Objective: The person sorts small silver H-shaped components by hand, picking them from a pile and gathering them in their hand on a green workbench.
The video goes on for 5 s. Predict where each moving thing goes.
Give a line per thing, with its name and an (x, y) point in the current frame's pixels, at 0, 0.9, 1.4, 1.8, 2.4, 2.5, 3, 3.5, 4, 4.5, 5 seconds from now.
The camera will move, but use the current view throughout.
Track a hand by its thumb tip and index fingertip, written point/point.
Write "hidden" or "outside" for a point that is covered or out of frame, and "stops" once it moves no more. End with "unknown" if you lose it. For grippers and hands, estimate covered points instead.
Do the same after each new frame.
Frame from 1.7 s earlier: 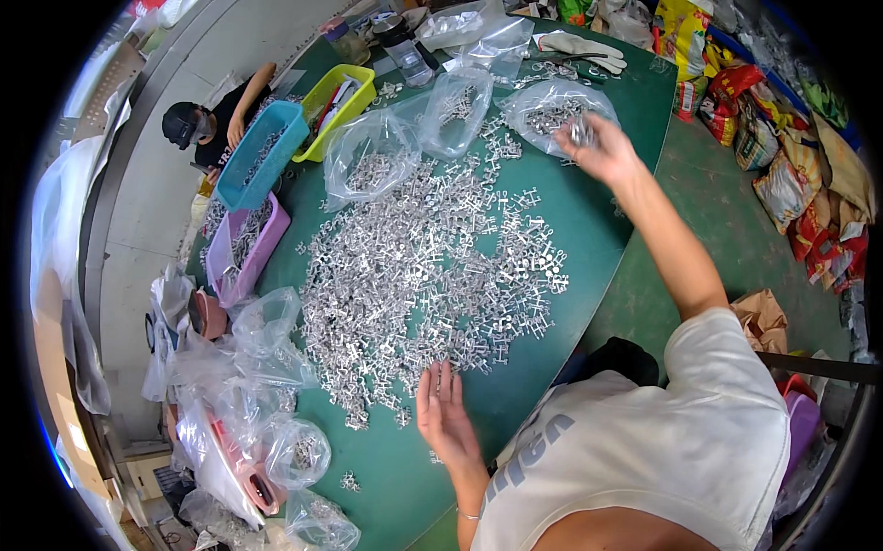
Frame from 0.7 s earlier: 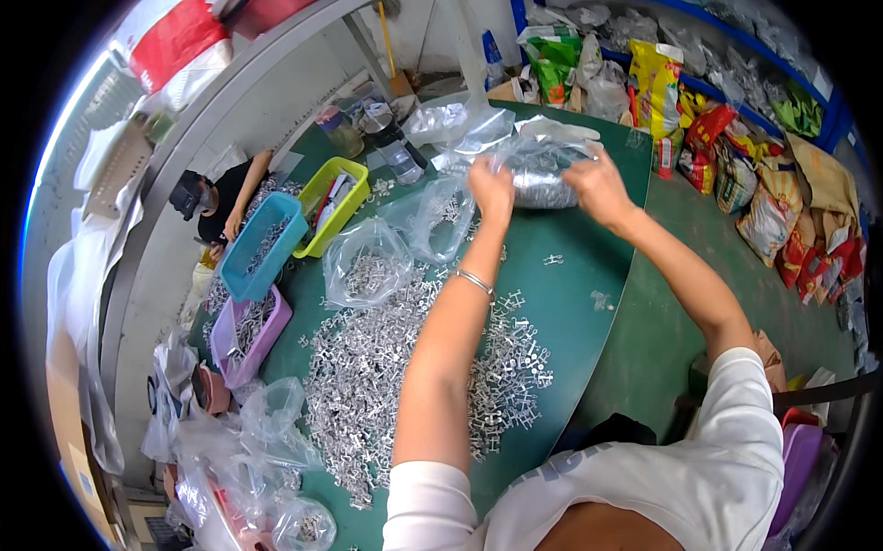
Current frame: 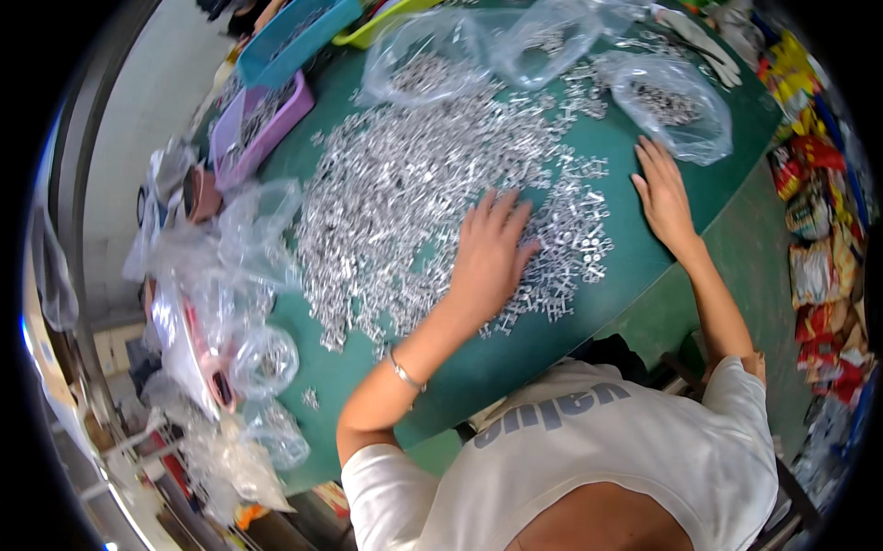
left hand: (533, 245)/(529, 204) (385, 331)/(389, 304) (402, 341)/(395, 324) (418, 362)/(409, 350) (385, 362)/(374, 349) (408, 352)/(395, 339) (480, 355)/(467, 338) (472, 380)/(467, 366) (393, 380)/(374, 376) (391, 392)/(380, 379) (390, 390)/(386, 380)
right hand: (637, 179)/(638, 148) (431, 313)/(415, 284) (459, 331)/(441, 319) (526, 248)/(509, 242) (481, 303)/(472, 292) (472, 321)/(465, 313) (487, 345)/(483, 337) (472, 284)/(471, 280) (394, 344)/(390, 331) (410, 334)/(413, 336) (410, 340)/(406, 333)

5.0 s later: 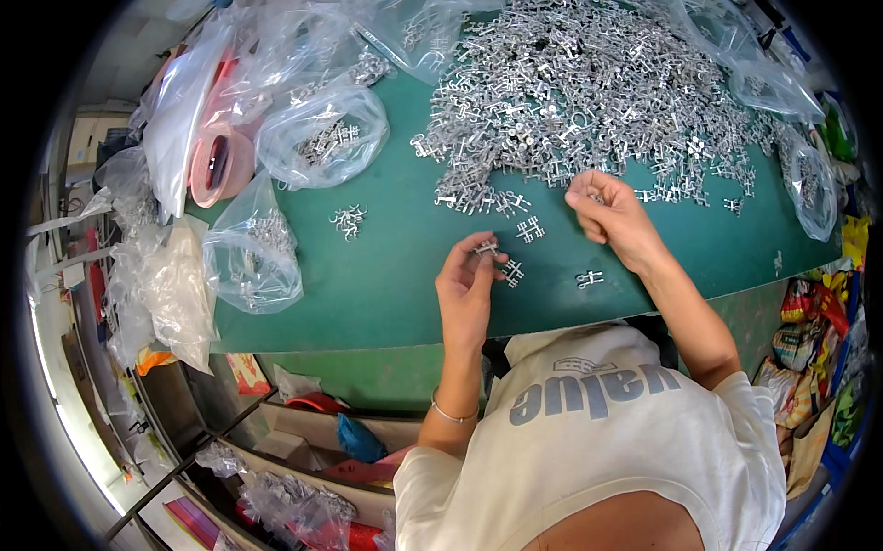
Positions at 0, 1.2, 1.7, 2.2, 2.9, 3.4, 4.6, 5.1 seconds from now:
handful of silver components: (596, 198) (623, 176) (625, 195) (635, 188) (646, 179) (638, 177) (617, 206) (646, 229)
small bunch of silver components: (486, 249) hidden hidden (519, 231) (521, 209) (522, 195) (537, 220) (558, 223)
left hand: (494, 252)/(493, 238) (491, 173)/(473, 152) (532, 191)/(513, 183) (534, 229)/(536, 221) (544, 192)/(537, 173) (542, 189)/(534, 182) (557, 221)/(556, 212) (565, 221)/(575, 217)
right hand: (574, 202)/(566, 193) (595, 173)/(587, 165) (627, 167)/(605, 175) (594, 202)/(583, 176) (624, 172)/(622, 160) (616, 172)/(621, 169) (611, 207)/(615, 196) (633, 201)/(616, 195)

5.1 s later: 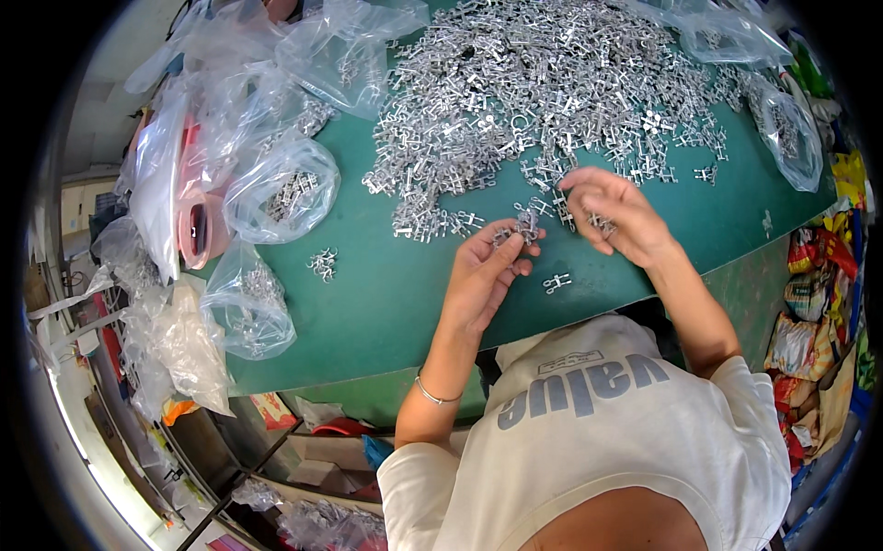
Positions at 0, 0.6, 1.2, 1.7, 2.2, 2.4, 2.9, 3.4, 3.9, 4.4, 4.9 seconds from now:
handful of silver components: (602, 225) (592, 240) (588, 221) (587, 233) (571, 243) (585, 253) (619, 230) (566, 181) (597, 226) (611, 205) (621, 184)
small bunch of silver components: (512, 234) (502, 251) (456, 272) (482, 264) (478, 276) (482, 274) (495, 276) (483, 241) (532, 228) hidden hidden
left hand: (517, 232)/(530, 224) (522, 241)/(528, 235) (470, 248)/(471, 243) (482, 239)/(484, 237) (471, 259)/(492, 253) (471, 260)/(495, 251) (509, 263)/(504, 247) (497, 232)/(487, 217) (553, 222)/(553, 210) (529, 192)/(518, 172) (519, 192)/(513, 182)
right hand: (582, 199)/(565, 195) (563, 226)/(564, 226) (582, 197)/(581, 205) (583, 217)/(566, 213) (566, 211)/(560, 239) (575, 211)/(575, 240) (593, 192)/(577, 199) (547, 176)/(545, 164) (570, 202)/(564, 209) (587, 174)/(572, 163) (600, 165)/(591, 162)

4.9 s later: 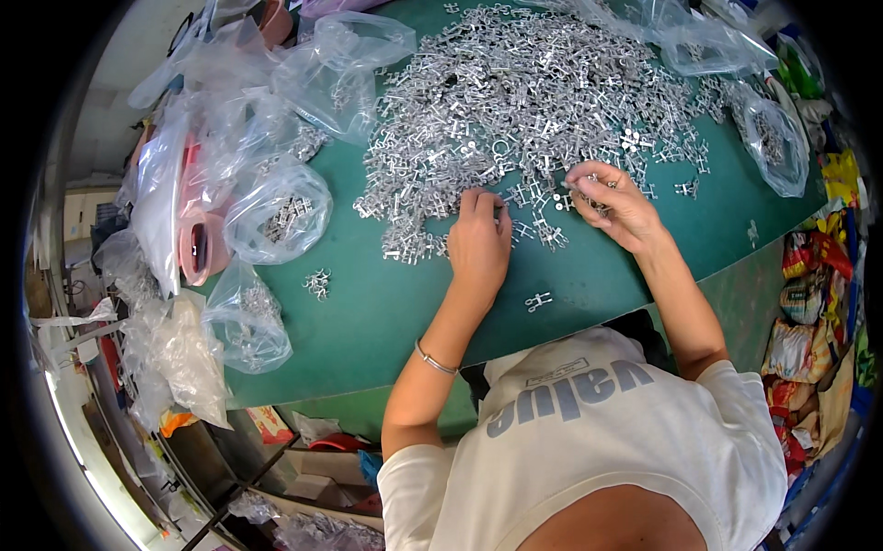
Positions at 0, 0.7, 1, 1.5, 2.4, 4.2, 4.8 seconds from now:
handful of silver components: (599, 204) (572, 209) (578, 208) (576, 221) (575, 232) (601, 227) (577, 236)
small bunch of silver components: hidden (498, 237) hidden hidden (520, 228) (531, 231) (548, 225)
left hand: (503, 213)/(497, 205) (529, 215)/(516, 196) (520, 211)/(510, 190) (552, 218)/(555, 195) (557, 220)/(552, 216) (503, 212)/(537, 191) (557, 249)/(554, 195)
right hand: (578, 186)/(570, 183) (569, 181)/(548, 186) (598, 164)/(557, 177) (595, 187)/(553, 183) (590, 201)/(562, 211) (617, 190)/(580, 191) (587, 203)/(563, 208)

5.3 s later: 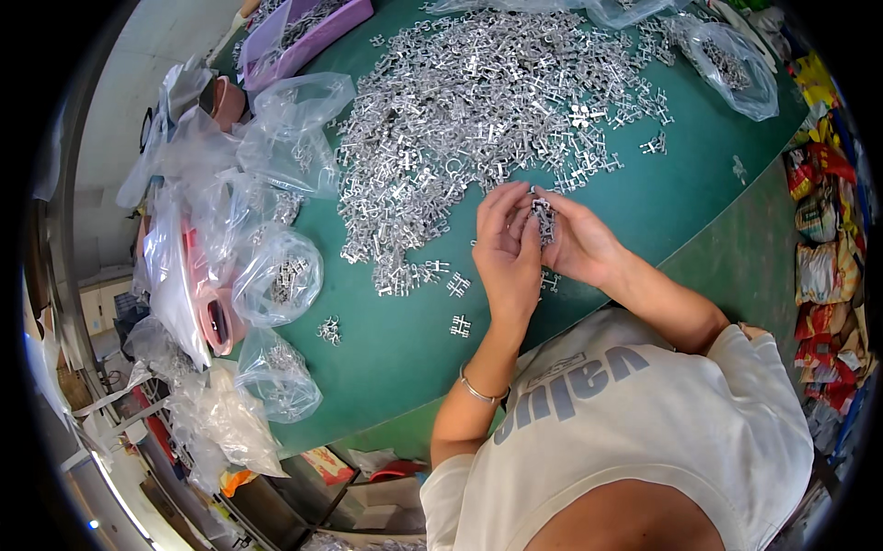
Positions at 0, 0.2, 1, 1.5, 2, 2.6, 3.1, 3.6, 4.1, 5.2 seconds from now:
handful of silver components: (542, 220) (545, 230) hidden hidden (636, 209) (666, 133) hidden hidden hidden hidden
small bunch of silver components: (506, 254) (504, 263) (494, 296) (504, 298) (505, 285) (506, 270) hidden hidden hidden hidden
left hand: (535, 221)/(523, 184) (521, 218)/(530, 196) (513, 282)/(510, 265) (524, 286)/(517, 265) (533, 266)/(532, 250) (524, 262)/(526, 249) (520, 257)/(521, 243) (517, 200)/(513, 177) (516, 209)/(498, 180) (497, 222)/(490, 191)
right hand: (545, 188)/(522, 197) (542, 195)/(523, 203) (557, 296)/(547, 272) (577, 285)/(568, 261) (635, 181)/(618, 184) (662, 103)/(637, 85) outside (561, 198)/(548, 141) (614, 164)/(613, 125) (570, 137)/(571, 133)

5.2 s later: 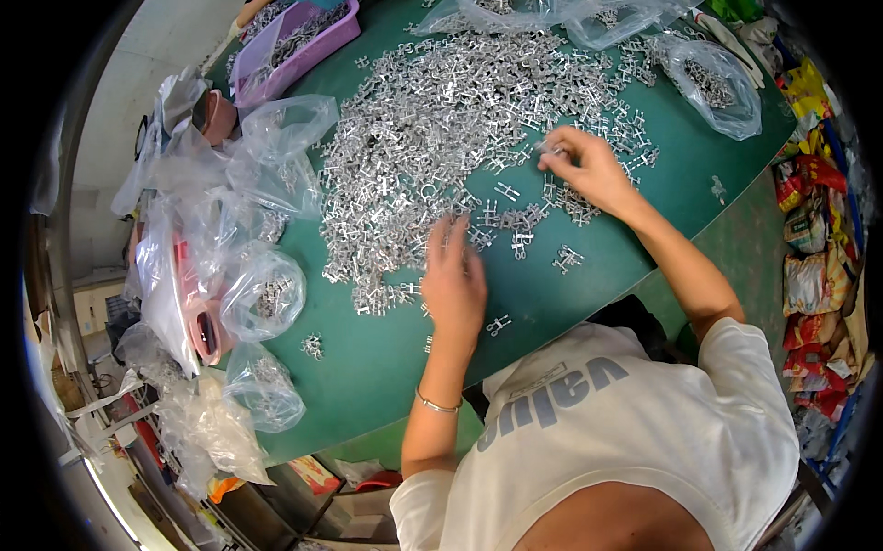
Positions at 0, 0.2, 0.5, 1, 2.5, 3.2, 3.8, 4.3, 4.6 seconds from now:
small bunch of silver components: hidden hidden hidden (476, 260) (492, 288) (506, 269) (494, 300) (503, 309) (509, 290)
small bunch of silver components: (555, 150) (558, 182) (576, 172) (602, 157) (554, 242) (542, 206) (589, 217) (541, 185) (582, 211)
left hand: (469, 247)/(462, 217) (504, 245)/(503, 226) (487, 260)/(483, 241) (485, 263)/(478, 245) (520, 273)/(506, 256) (500, 270)/(501, 245) (474, 279)/(509, 273) (508, 294)/(521, 259) (501, 255)/(527, 253)
right hand: (544, 162)/(545, 158) (556, 193)/(539, 177) (542, 226)/(535, 213) (590, 153)/(597, 153) (528, 239)/(525, 258) (538, 220)/(539, 197) (555, 215)/(544, 201) (538, 196)/(539, 176) (548, 220)/(542, 197)

